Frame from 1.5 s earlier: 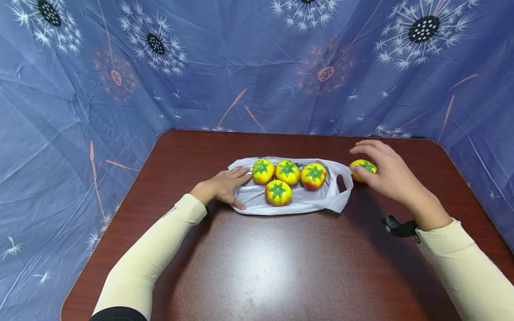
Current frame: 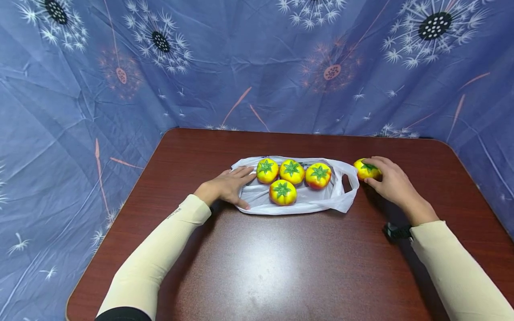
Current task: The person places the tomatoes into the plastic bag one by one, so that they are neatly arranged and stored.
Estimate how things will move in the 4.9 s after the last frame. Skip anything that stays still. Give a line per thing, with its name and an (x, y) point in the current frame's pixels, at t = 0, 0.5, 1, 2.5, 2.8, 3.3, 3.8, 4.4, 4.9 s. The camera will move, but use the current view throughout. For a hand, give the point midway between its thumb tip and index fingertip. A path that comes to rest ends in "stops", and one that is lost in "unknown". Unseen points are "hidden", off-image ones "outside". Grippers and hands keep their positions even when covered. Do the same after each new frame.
yellow-red tomato with green top: (367, 170) (367, 170) (368, 169) (359, 157) (344, 163) (318, 182) (312, 191) (309, 195) (308, 195)
right hand: (371, 171) (371, 171) (371, 170) (362, 161) (348, 169) (323, 187) (316, 196) stops

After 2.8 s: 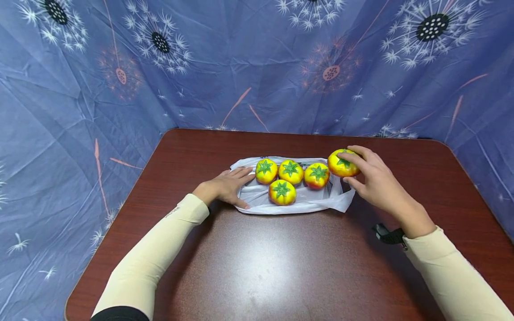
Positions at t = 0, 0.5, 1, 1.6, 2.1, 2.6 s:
yellow-red tomato with green top: (343, 163) (317, 182) (311, 191) (309, 195) stops
right hand: (347, 169) (322, 187) (315, 196) (313, 198) (313, 197) (321, 202)

